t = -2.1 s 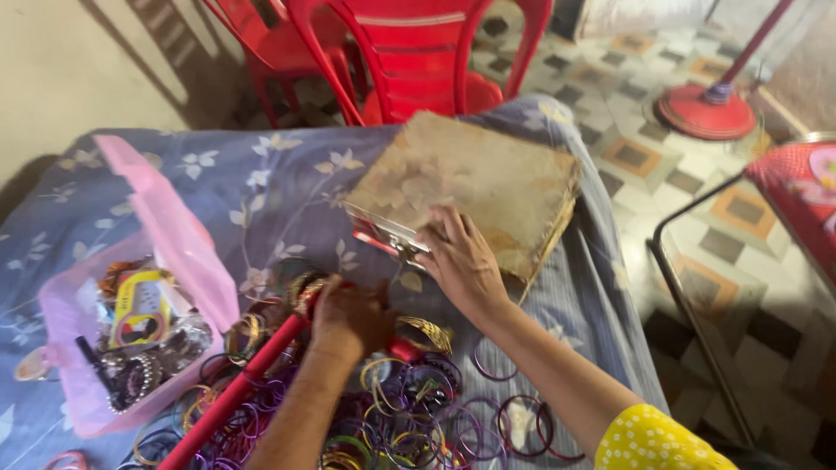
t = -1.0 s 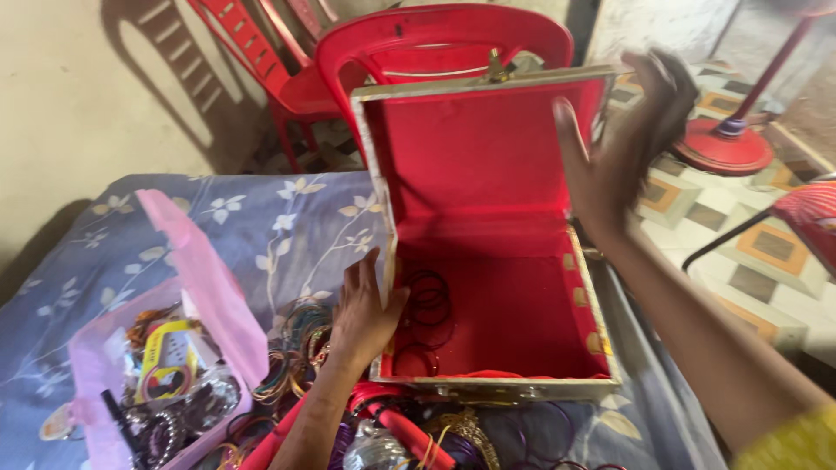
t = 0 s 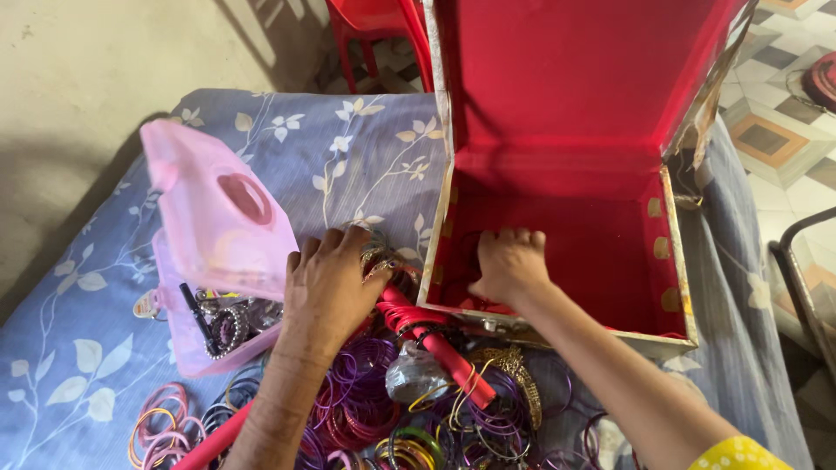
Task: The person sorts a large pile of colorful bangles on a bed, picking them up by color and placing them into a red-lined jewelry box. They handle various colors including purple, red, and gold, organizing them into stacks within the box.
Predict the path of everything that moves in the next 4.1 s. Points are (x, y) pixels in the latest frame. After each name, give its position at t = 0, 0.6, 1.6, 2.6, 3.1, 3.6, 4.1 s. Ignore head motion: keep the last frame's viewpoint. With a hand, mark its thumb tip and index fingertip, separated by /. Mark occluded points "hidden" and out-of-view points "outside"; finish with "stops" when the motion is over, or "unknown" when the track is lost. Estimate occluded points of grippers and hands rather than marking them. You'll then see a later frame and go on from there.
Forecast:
red-lined jewelry box: (562, 196) (562, 196) (560, 179) (660, 245) (652, 226) (708, 111) outside
bunch of dark bangles: (483, 261) (436, 273) hidden hidden hidden hidden hidden
left hand: (382, 276)/(362, 243) (384, 254)/(389, 251) (463, 135)/(453, 154) outside (526, 177)/(529, 135) (621, 197)/(557, 24) unknown
right hand: (477, 292)/(495, 248) (424, 295)/(438, 278) (653, 117)/(687, 118) (764, 143)/(712, 101) (731, 179)/(670, 139) (592, 223)/(585, 184) (529, 119)/(517, 80)

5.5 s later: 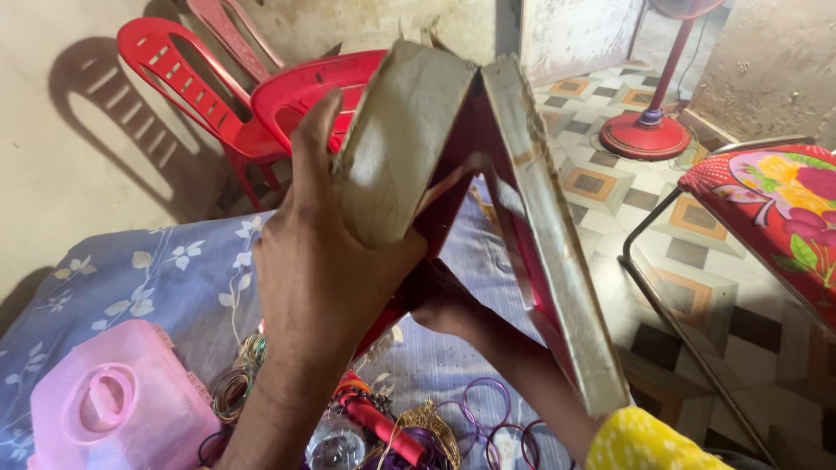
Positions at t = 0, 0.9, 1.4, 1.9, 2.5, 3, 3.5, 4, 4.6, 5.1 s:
red-lined jewelry box: (451, 209) (429, 230) stops
red bangle rod: (376, 422) (376, 422) (376, 422) (376, 422) (373, 421) (495, 390) (282, 407) (159, 443) (417, 264) (355, 321)
left hand: (416, 225)/(326, 81) (333, 273)/(345, 266) (346, 270)/(342, 251) (327, 277)/(318, 256) outside/(356, 425) outside/(308, 403) (146, 365)/(153, 384) (33, 332)/(40, 371) (203, 436)/(212, 428) outside
right hand: (395, 293)/(382, 261) (480, 192)/(475, 137) (480, 236)/(496, 183) (486, 254)/(491, 211) (398, 464)/(415, 429) (623, 322)/(606, 357) (468, 427)/(508, 302) (330, 438)/(386, 388) (459, 290)/(478, 268) (315, 409)/(308, 373)

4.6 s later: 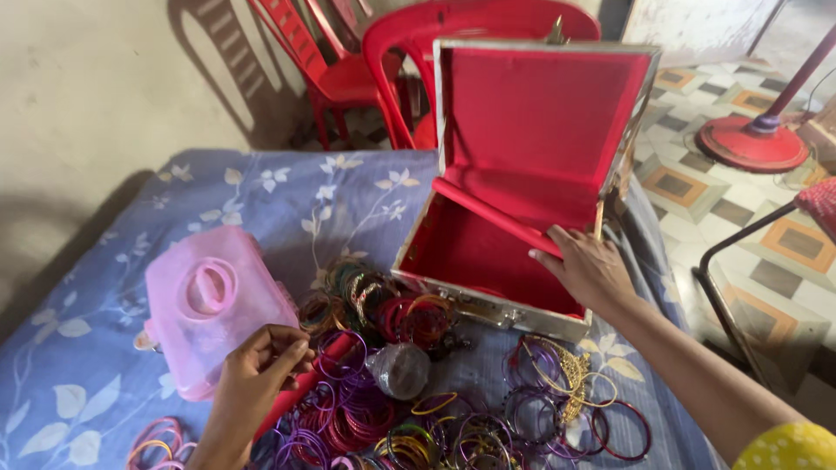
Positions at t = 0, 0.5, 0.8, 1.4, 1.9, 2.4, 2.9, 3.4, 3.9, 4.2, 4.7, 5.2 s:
red bangle rod: (503, 222) (506, 242) stops
red bangle rod: (307, 379) (290, 401) (221, 377) (473, 236) (475, 263) stops
red bangle rod: outside outside outside outside (271, 466) (232, 456) (304, 403) (314, 384) (340, 334) (357, 362) (463, 213) (406, 271)
left hand: (299, 344)/(304, 339) (256, 434)/(265, 387) (221, 377)/(248, 344) outside outside/(274, 438) (268, 443)/(282, 407) (224, 445)/(223, 390) (283, 320)/(280, 297) (291, 331)/(278, 291) (283, 305)/(289, 287) (285, 316)/(290, 306) (323, 452)/(303, 384)
right hand: (535, 254)/(553, 237) (401, 336)/(398, 303) (284, 393)/(297, 350) (509, 263)/(513, 236) (312, 416)/(305, 377) (323, 436)/(286, 383) (388, 392)/(388, 353) (336, 363)/(349, 339) (330, 329)/(345, 315) (346, 364)/(360, 335) (499, 240)/(524, 233) (375, 391)/(376, 351)

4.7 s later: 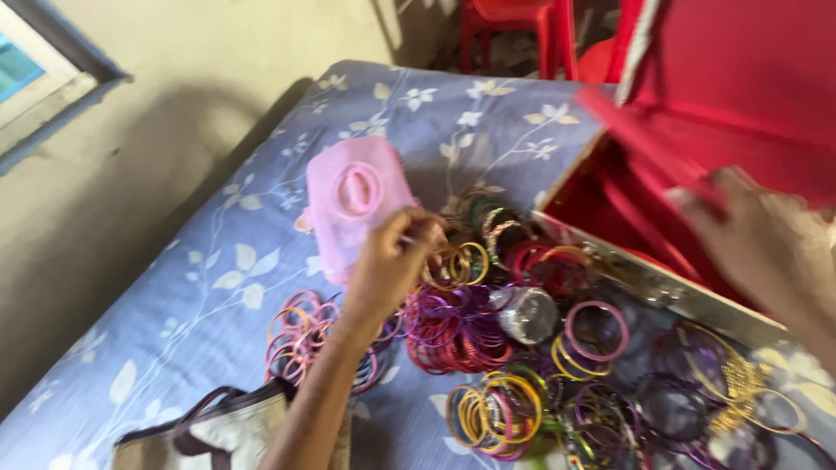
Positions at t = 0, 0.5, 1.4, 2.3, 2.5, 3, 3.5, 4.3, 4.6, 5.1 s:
red bangle rod: (666, 159) (662, 229) stops
large stack of purple bangles: (451, 307) (451, 307) (475, 287) (428, 279) (355, 273) (499, 274) (529, 269) (676, 312) (776, 363) (722, 441)
left hand: (439, 231)/(443, 223) (441, 368)/(432, 302) (393, 279)/(405, 289) (439, 277)/(416, 258) (384, 290)/(344, 245) (407, 303)/(399, 298) (414, 299)/(404, 300) (502, 315)/(491, 314) (532, 282)/(518, 310) (574, 327)/(567, 327)
right hand: (686, 205)/(720, 203) (503, 329)/(509, 291) (485, 285)/(491, 281) (492, 267)/(486, 272) (483, 299)/(500, 254) (526, 231)/(513, 221) (472, 305)/(492, 300) (655, 285)/(656, 295) (673, 394)/(682, 384) (740, 376)/(702, 334)

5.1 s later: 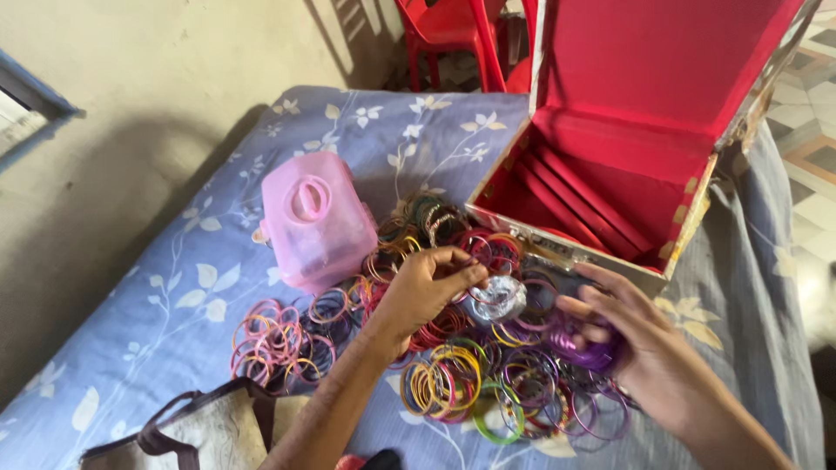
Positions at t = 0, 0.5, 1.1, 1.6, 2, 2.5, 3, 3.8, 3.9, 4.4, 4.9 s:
large stack of purple bangles: (585, 339) (543, 313) (598, 293) (627, 316) (617, 361) (601, 359) (600, 336) (562, 317) (562, 316) (594, 302) (578, 296)
plastic-wrapped silver bangles: (496, 299) (496, 299) (496, 299) (496, 299) (496, 299) (496, 299) (496, 299) (491, 293) (502, 287) (515, 277) (515, 277)
left hand: (482, 273)/(481, 277) (519, 298)/(518, 290) (497, 376)/(492, 367) (496, 380)/(492, 362) (501, 398)/(498, 379) (466, 356)/(458, 357) (433, 270)/(431, 278) (466, 307)/(465, 303) (473, 312)/(478, 305) (494, 325)/(486, 314) (453, 286)/(445, 265)
right hand: (599, 293)/(582, 271) (542, 265)/(530, 266) (574, 282)/(572, 266) (569, 338)/(568, 332) (558, 399)/(566, 382) (588, 335)/(595, 323) (553, 379)/(547, 363) (569, 303)/(551, 286) (564, 301)/(549, 284) (546, 313)/(541, 301) (524, 329)/(529, 315)

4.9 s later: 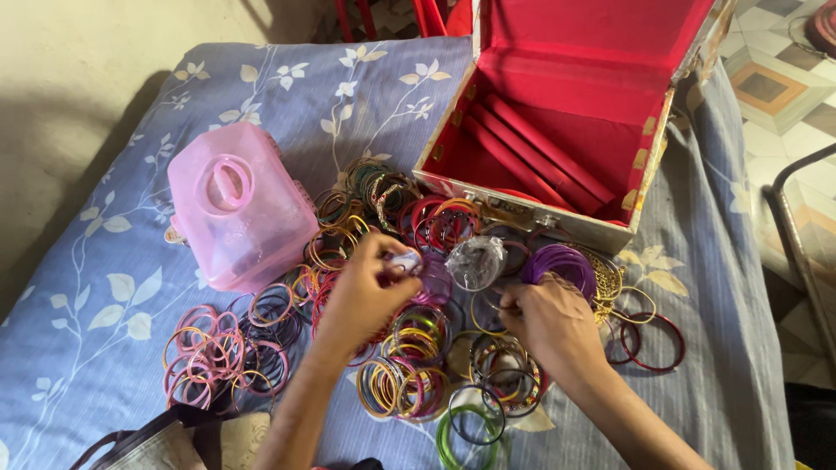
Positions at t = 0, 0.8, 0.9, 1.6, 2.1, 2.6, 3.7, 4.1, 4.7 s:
large stack of purple bangles: (559, 272) (513, 325) (525, 316) (653, 263) (654, 265) (665, 269) (703, 293) (654, 301) (502, 288)
small bunch of purple bangles: (426, 278) (438, 289) (414, 266) (484, 228) (436, 231) (536, 297) (518, 255) (503, 267) (429, 251)
gold ornate necklace: (605, 285) (605, 285) (605, 285) (590, 262) (579, 259) (579, 294) stops
left hand: (418, 282)/(405, 257) (464, 276)/(450, 250) (439, 265)/(429, 244) (544, 268)/(548, 240) (493, 254)/(483, 232) (579, 366)/(569, 340) (546, 301)/(558, 292) (559, 311)/(551, 286) (446, 267)/(431, 225)
right hand: (503, 317)/(507, 299) (486, 305)/(480, 301) (479, 311)/(480, 296) (567, 277)/(594, 255) (570, 272)/(587, 266) (652, 252)/(664, 234) (633, 286)/(630, 288) (632, 285)/(636, 285) (519, 243)/(491, 236)

